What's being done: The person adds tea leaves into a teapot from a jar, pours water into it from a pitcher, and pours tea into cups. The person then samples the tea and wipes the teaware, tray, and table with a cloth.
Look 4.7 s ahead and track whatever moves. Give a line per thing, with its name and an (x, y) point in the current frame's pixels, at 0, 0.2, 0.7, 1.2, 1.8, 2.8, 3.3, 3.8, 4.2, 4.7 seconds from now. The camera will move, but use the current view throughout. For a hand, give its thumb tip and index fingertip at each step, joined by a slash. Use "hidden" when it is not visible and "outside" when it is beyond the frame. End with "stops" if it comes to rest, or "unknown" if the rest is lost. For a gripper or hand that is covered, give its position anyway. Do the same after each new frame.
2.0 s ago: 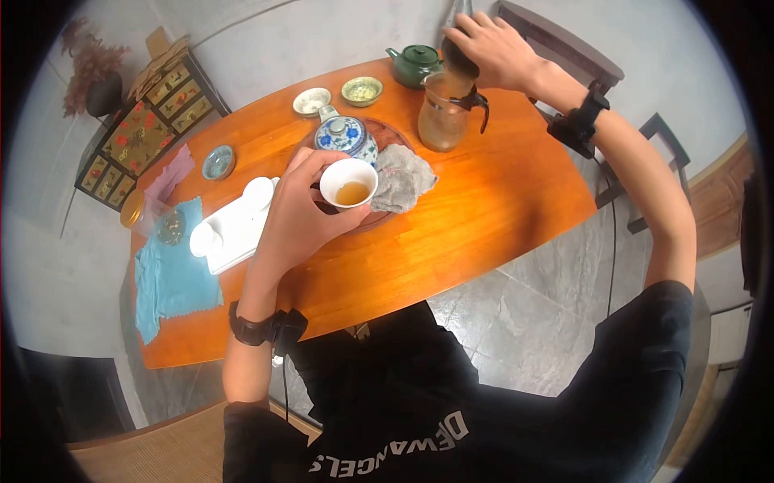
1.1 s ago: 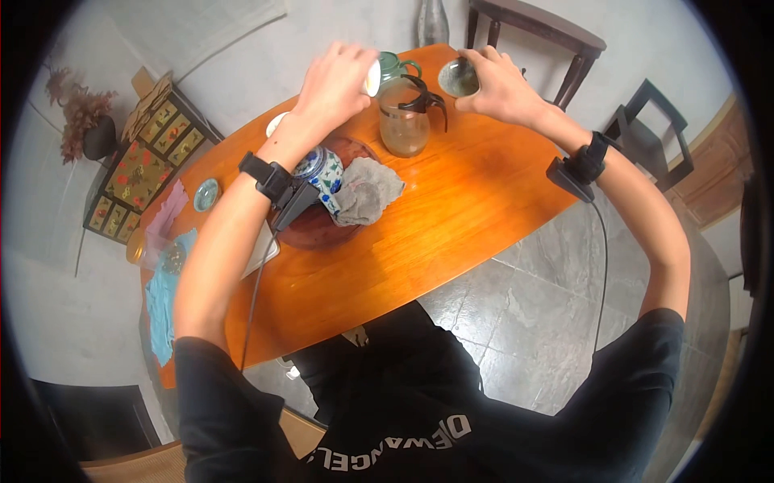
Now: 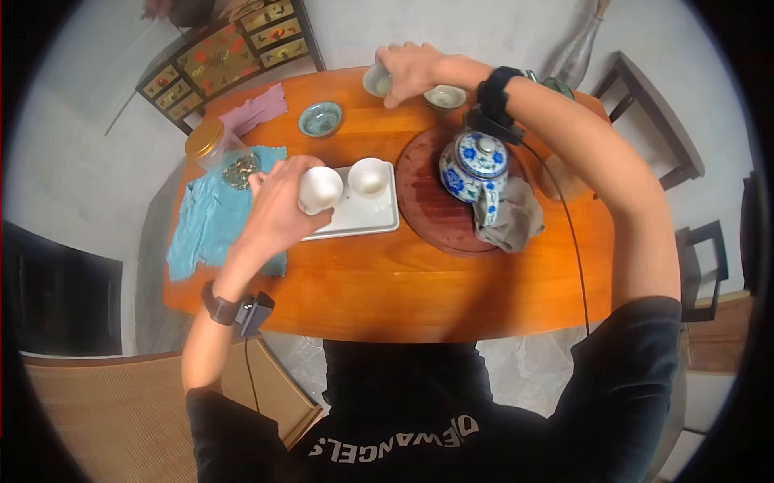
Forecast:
gray-green tea bowl: (379, 81) (377, 100) (389, 103) stops
gray cloth: (514, 217) (514, 217) (514, 217) (507, 225) (450, 290) (374, 175) (379, 170) (341, 197) (347, 194) (353, 202)
left hand: (325, 212)/(320, 171) (328, 219)/(322, 178) (333, 219)/(324, 180) (429, 276)/(426, 231) (465, 294)/(457, 280) (313, 250)/(296, 237) (305, 260)/(282, 239) (307, 216)/(264, 179) stops
right hand: (389, 102)/(381, 60) (393, 124)/(386, 84) (438, 94)/(443, 48) (513, 234)/(526, 228) (460, 343)/(486, 241) (378, 179)/(369, 169) (385, 187)/(377, 186) (347, 218)/(330, 208) (351, 201)/(332, 197) (300, 213)/(291, 215)

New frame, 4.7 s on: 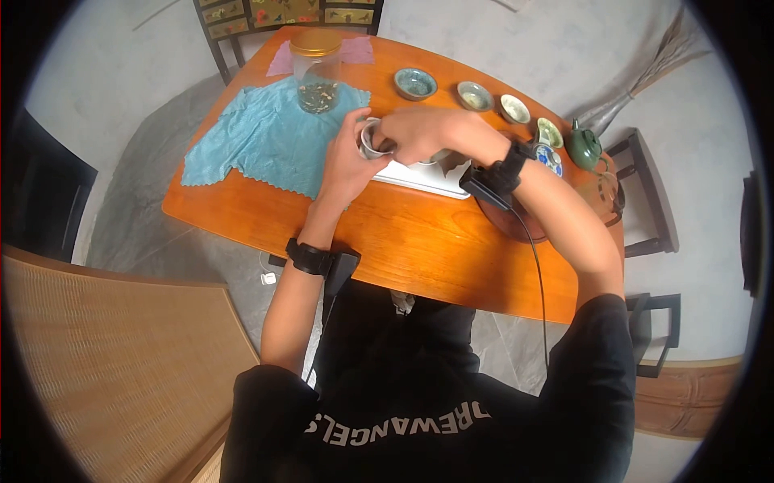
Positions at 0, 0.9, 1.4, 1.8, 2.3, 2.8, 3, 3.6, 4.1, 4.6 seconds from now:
gray cloth: (445, 161) (413, 74) (410, 77) (476, 91) (476, 93) (537, 94) (524, 115) (537, 109) (546, 133) (543, 132)
left hand: (393, 153)/(371, 110) (392, 156)/(370, 109) (389, 148)/(372, 86) (461, 108)/(461, 48) (480, 84)/(494, 55) (486, 69)/(503, 54) (497, 90)/(502, 72) (515, 103)/(525, 73) (528, 132)/(537, 111) (570, 145)/(586, 127)
right hand: (403, 150)/(383, 151) (424, 53)/(412, 40) (417, 82)/(412, 72) (487, 93)/(481, 80) (480, 103)/(478, 91) (535, 67)/(544, 68) (519, 112)/(511, 105) (535, 97)/(529, 89) (542, 141)/(536, 126) (543, 129)/(542, 126)

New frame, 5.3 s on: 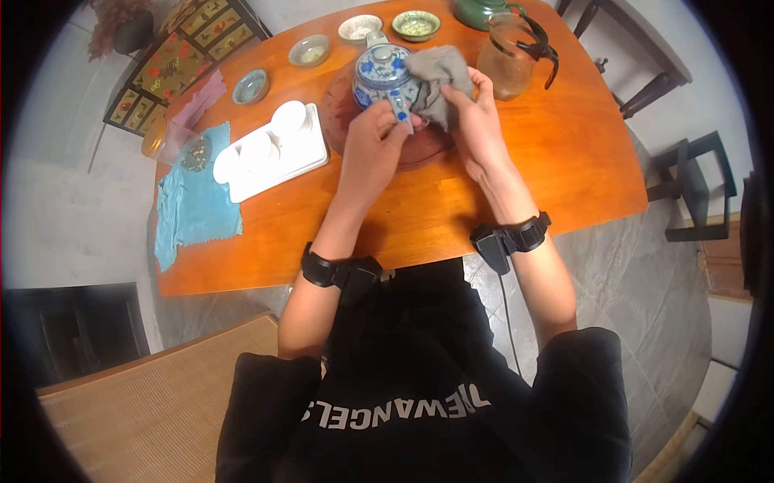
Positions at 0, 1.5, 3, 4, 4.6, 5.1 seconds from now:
gray cloth: (438, 80) (416, 156) (434, 79) (501, 141) (477, 173) (274, 216)
blue and white teapot: (386, 80) (347, 149) (352, 96) (360, 98) stops
blue and white teapot lid: (382, 62) (331, 145) (343, 78) (352, 79) stops
left hand: (406, 126)/(410, 111) (352, 258)/(356, 233) (358, 145)/(365, 128) (271, 237)/(271, 225) (257, 243)/(258, 236) (240, 261)/(244, 256)
right hand: (444, 81)/(456, 66) (409, 188)/(418, 126) (455, 78)/(445, 62) (515, 156)/(514, 127) (485, 200)/(497, 174) (274, 248)/(259, 229)

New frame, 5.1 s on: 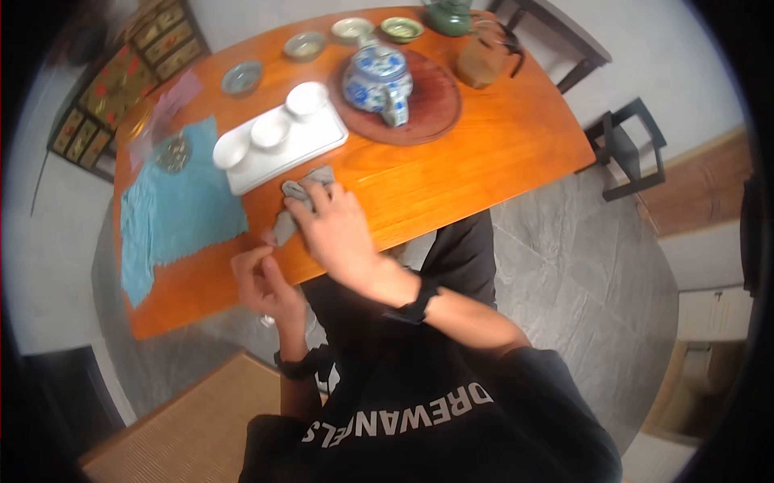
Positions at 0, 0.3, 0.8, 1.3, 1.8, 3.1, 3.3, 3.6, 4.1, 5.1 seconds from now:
gray cloth: (300, 197) (352, 198) (505, 143) (481, 114) (439, 109) stops
blue and white teapot lid: (380, 62) (380, 62) (380, 62) (380, 62) (380, 62) (415, 63) (414, 67) stops
clear tea leaf jar: (162, 145) (162, 145) (162, 145) (162, 145) (162, 145) (162, 145) (162, 145) (153, 141) (390, 181) (443, 28)
gold jar lid: (138, 128) (138, 128) (138, 128) (138, 128) (138, 128) (138, 128) (138, 128) (125, 108) (355, 156) (342, 220)
left hand: (264, 254)/(267, 248) (261, 249)/(262, 243) (279, 238)/(282, 233) (288, 226)/(290, 225) (287, 229)/(289, 225) (202, 186)/(197, 178) (144, 102)/(125, 79) (146, 112)/(127, 93) (397, 176)/(365, 82) (364, 224)/(336, 188)
right hand: (301, 235)/(282, 215) (364, 224)/(347, 208) (506, 158)/(504, 142) (493, 128)/(496, 100) (467, 125)/(469, 111) (414, 58)/(425, 58) (415, 65)/(424, 62) (430, 40)/(444, 27) (377, 230)/(384, 108) (465, 49)/outside

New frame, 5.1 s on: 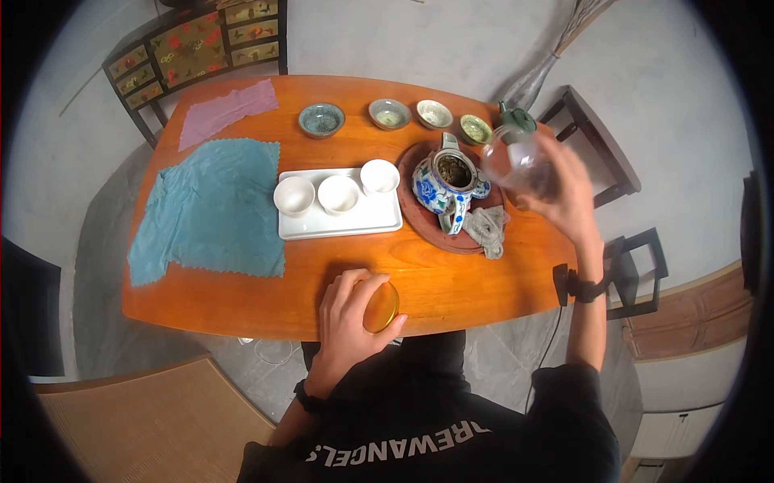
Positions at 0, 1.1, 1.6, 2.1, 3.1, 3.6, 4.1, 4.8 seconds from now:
clear tea leaf jar: (522, 164) (513, 190) (413, 306) (256, 185) (222, 146) stops
gold jar lid: (379, 305) (369, 294) (397, 304) (209, 162) (207, 114) stops
glass pitcher with black handle: (551, 183) (551, 183) (551, 183) (551, 183) (551, 183) (541, 179) (514, 153) (490, 146)
left hand: (395, 315)/(384, 279) (392, 310)/(379, 266) (434, 333)/(410, 260) (272, 183)/(240, 84) (269, 248)/(269, 265) (270, 202)/(267, 221) stops
right hand: (533, 192)/(548, 131) (500, 236)/(538, 167) (407, 338)/(416, 266) (452, 318)/(474, 265) (580, 201)/(583, 194) (573, 168)/(565, 184) (538, 138)/(546, 147) (517, 133)/(532, 126)

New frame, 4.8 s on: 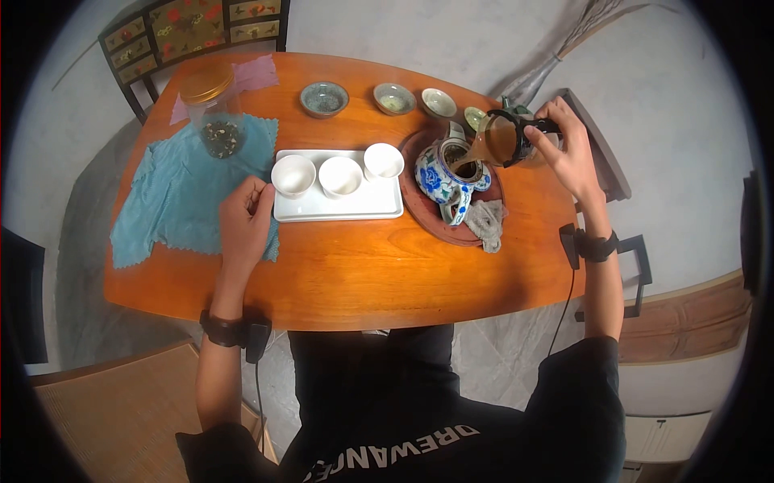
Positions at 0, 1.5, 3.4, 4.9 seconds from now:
blue and white teapot: (449, 173) (449, 173) (443, 168) (464, 187)
blue and white teapot lid: (483, 179) (483, 179) (461, 154) (485, 170)
glass pitcher with black handle: (505, 139) (539, 175) (548, 178) (548, 178)
left hand: (270, 185)/(264, 203) (268, 186)/(262, 203) (267, 183)/(264, 201) (342, 211)/(338, 218)
right hand: (529, 129)/(543, 123) (571, 178)/(565, 177) (439, 201)/(454, 146) (502, 199)/(486, 165)

